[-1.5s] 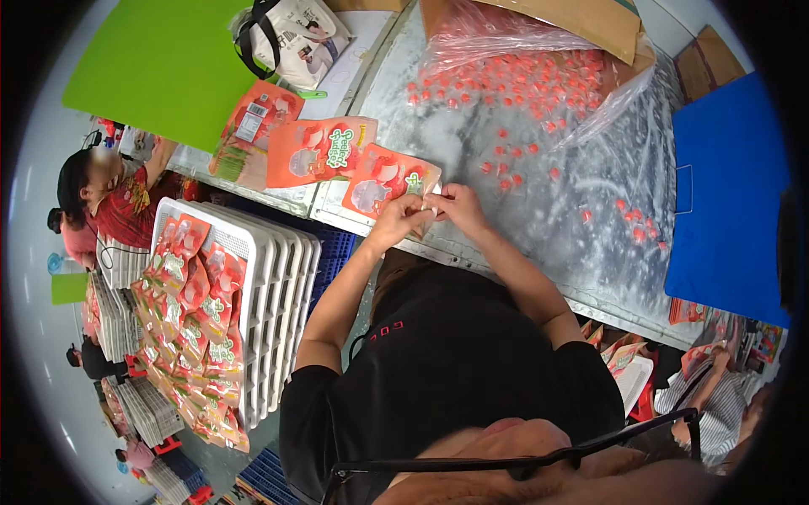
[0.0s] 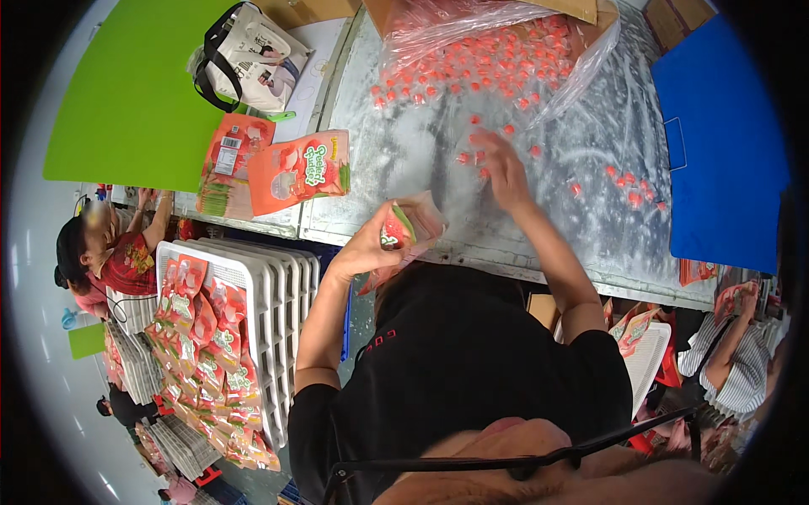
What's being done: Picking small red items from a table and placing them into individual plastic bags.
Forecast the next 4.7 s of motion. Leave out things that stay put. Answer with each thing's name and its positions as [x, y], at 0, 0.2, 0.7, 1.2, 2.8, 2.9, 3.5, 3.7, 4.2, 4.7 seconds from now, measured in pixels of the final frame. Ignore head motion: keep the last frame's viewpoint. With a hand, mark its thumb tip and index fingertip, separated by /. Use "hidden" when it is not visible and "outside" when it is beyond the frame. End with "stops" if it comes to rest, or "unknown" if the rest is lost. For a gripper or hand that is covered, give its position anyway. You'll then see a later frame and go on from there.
red printed candy pouch: [402, 236] [399, 236] [398, 226] [402, 206] [383, 210] stops
handful of red wrapped candies: [479, 157] [479, 156] [470, 164] [441, 188] hidden hidden hidden hidden hidden hidden
handful of red wrapped candies: hidden hidden hidden hidden [478, 123] [473, 131] [472, 170] [475, 181] [475, 187] [472, 207]
left hand: [398, 254]/[400, 201] [397, 254]/[397, 203] [398, 246]/[397, 192] [413, 230]/[407, 177] [396, 231]/[363, 183] [395, 231]/[362, 184] [387, 233]/[354, 187] [388, 235]/[357, 188] stops
right hand: [486, 155]/[476, 140] [497, 151]/[492, 137] [454, 177]/[450, 153] [437, 181]/[444, 177] [459, 131]/[459, 105] [459, 138]/[457, 112] [476, 185]/[476, 156] [472, 207]/[469, 186] [509, 151]/[502, 133] [464, 225]/[452, 198]

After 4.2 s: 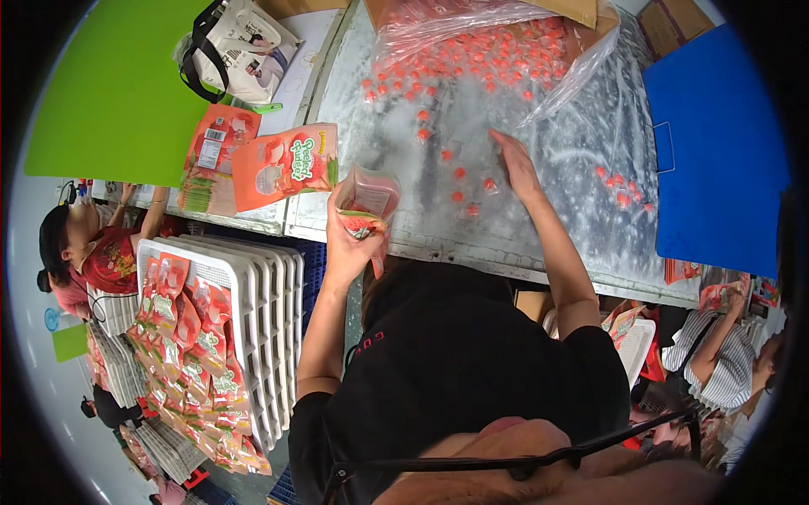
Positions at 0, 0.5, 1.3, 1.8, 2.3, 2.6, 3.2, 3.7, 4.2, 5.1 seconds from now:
red printed candy pouch: [367, 208] [369, 211] [401, 203] [362, 200] [348, 211] [355, 212] [350, 213] [344, 214] [372, 221] [406, 187]
handful of red wrapped candies: [465, 184] [463, 205] [428, 185] hidden hidden hidden hidden hidden hidden hidden
handful of red wrapped candies: hidden hidden hidden [423, 110] [417, 119] [452, 158] [455, 159] [457, 165] [452, 175] [447, 165]
left hand: [377, 232]/[347, 182] [382, 235]/[352, 182] [414, 229]/[391, 173] [382, 220]/[346, 180] [366, 234]/[332, 192] [370, 225]/[344, 195] [368, 228]/[341, 198] [365, 229]/[337, 200] [389, 221]/[352, 186] [433, 210]/[400, 157]
right hand: [502, 150]/[494, 131] [454, 223]/[442, 195] [444, 159]/[425, 154] [410, 147]/[413, 120] [414, 142]/[410, 119] [463, 157]/[459, 133] [466, 177]/[463, 153] [462, 145]/[447, 138] [442, 190]/[436, 170] [463, 136]/[441, 123]

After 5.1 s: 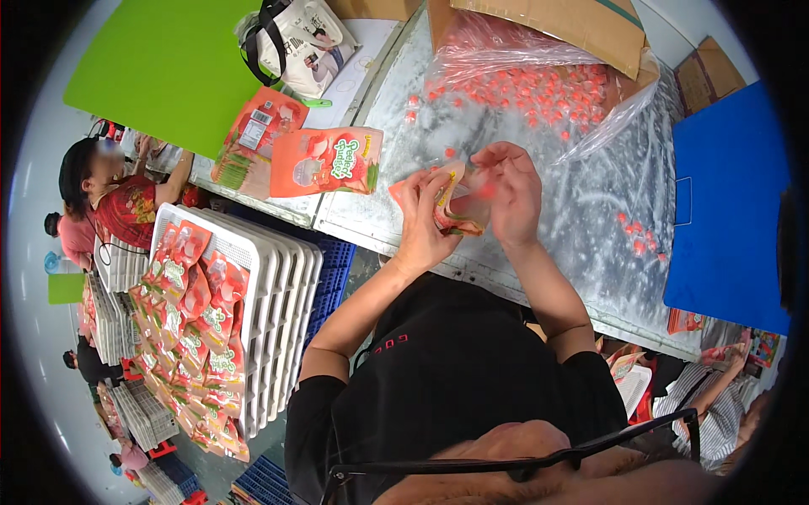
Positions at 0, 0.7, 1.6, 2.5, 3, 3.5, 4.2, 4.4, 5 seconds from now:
red printed candy pouch: [445, 202] [434, 213] [418, 227] [430, 233] [426, 226] [429, 225] [374, 238] [230, 243] [192, 296]
left hand: [465, 229]/[446, 173] [432, 249]/[407, 177] [414, 212]/[418, 203] [418, 204]/[423, 201] [461, 243]/[439, 198] [421, 203]/[397, 185] [344, 210]/[358, 210] [202, 260]/[212, 249] [198, 280]/[176, 280]
right hand: [510, 163]/[491, 148] [473, 234]/[471, 223] [451, 201]/[440, 180] [445, 206]/[439, 199] [451, 194]/[443, 196] [450, 195]/[443, 197] [402, 193]/[392, 191] [395, 177]/[384, 168] [436, 198]/[430, 198]

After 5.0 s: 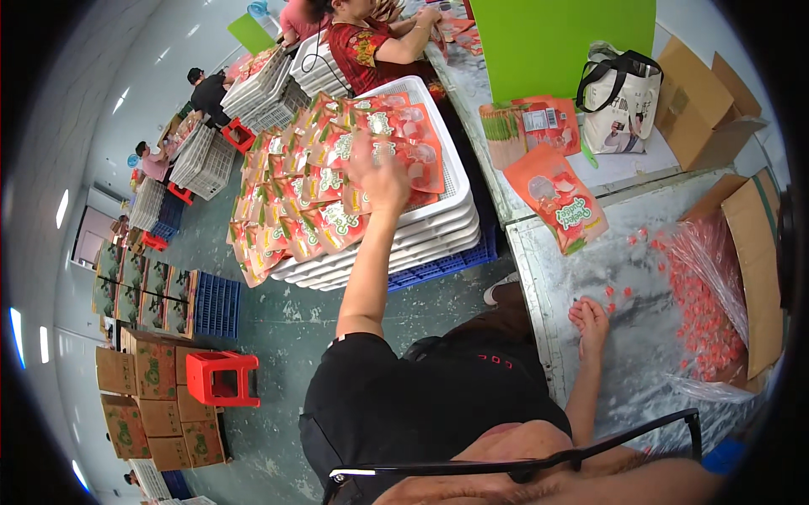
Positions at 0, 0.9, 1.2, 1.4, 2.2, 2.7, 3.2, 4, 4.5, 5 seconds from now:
red printed candy pouch: [556, 198] [556, 198] [556, 198] [556, 198] [558, 195] [558, 196] [570, 260] [562, 310] [567, 324] [564, 305]
handful of red wrapped candies: hidden hidden hidden hidden [644, 248] [633, 305] [638, 319] [638, 319] [638, 319] [631, 311]
left hand: [393, 156]/[380, 136] [404, 146]/[392, 131] [535, 191]/[532, 176] [577, 249]/[578, 225] [571, 225]/[566, 224] [579, 234]/[573, 235] [582, 266]/[574, 267] [571, 315]/[584, 297] [544, 341]/[591, 308] [551, 312]/[580, 282]
right hand: [585, 304]/[581, 299] [584, 307]/[580, 301] [580, 306]/[576, 301] [579, 308]/[577, 302] [620, 248]/[634, 229] [613, 302]/[625, 287] [570, 301]/[586, 280] [540, 320]/[548, 313] [558, 346]/[569, 336] [609, 296]/[633, 291]

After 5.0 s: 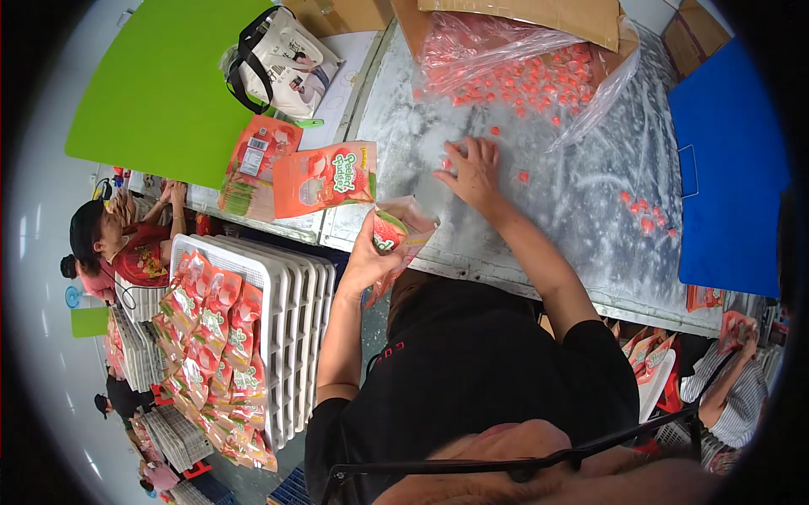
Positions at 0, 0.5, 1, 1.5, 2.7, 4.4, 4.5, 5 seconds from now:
red printed candy pouch: [397, 240] [398, 219] [417, 208] [398, 189] [387, 205] [386, 217] [380, 214] [379, 215]
handful of red wrapped candies: [465, 159] [472, 157] [449, 166] hidden hidden hidden hidden hidden
handful of red wrapped candies: hidden hidden hidden [534, 102] [481, 182] [473, 191] [475, 197] [475, 203]
left hand: [404, 251]/[394, 208] [411, 235]/[394, 188] [429, 221]/[412, 177] [411, 216]/[375, 184] [400, 230]/[371, 198] [397, 232]/[368, 201] stops
right hand: [439, 175]/[448, 147] [461, 153]/[464, 158] [450, 153]/[440, 155] [507, 108]/[517, 92] [507, 203]/[506, 180] [479, 185]/[480, 164] [494, 172]/[481, 163] [488, 194]/[479, 177]

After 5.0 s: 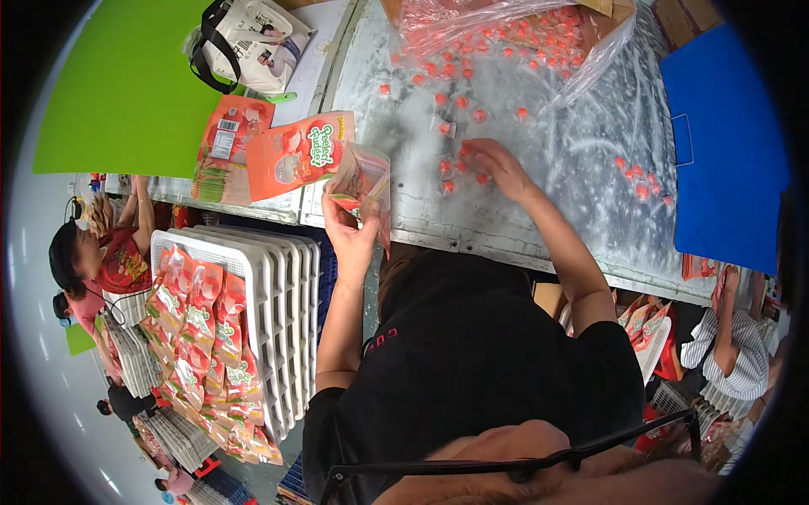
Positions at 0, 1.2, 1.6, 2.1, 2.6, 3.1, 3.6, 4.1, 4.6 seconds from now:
red printed candy pouch: [360, 189] [405, 181] [399, 188] [374, 182] [363, 190] stops
handful of red wrapped candies: [463, 169] [441, 157] [410, 179] hidden hidden hidden hidden hidden hidden
handful of red wrapped candies: hidden [460, 105] [460, 105] [460, 105] [460, 103] [463, 108] [463, 116] [466, 116] [448, 134]
left hand: [377, 207]/[345, 177] [420, 202]/[401, 161] [418, 202]/[396, 164] [387, 203]/[354, 172] [377, 204]/[342, 179] stops
right hand: [476, 160]/[465, 142] [432, 150]/[431, 146] [403, 179]/[402, 163] [490, 108]/[493, 93] [464, 106]/[467, 91] [475, 100]/[477, 93] [474, 80]/[462, 71] [475, 100]/[467, 88] [441, 157]/[432, 125]

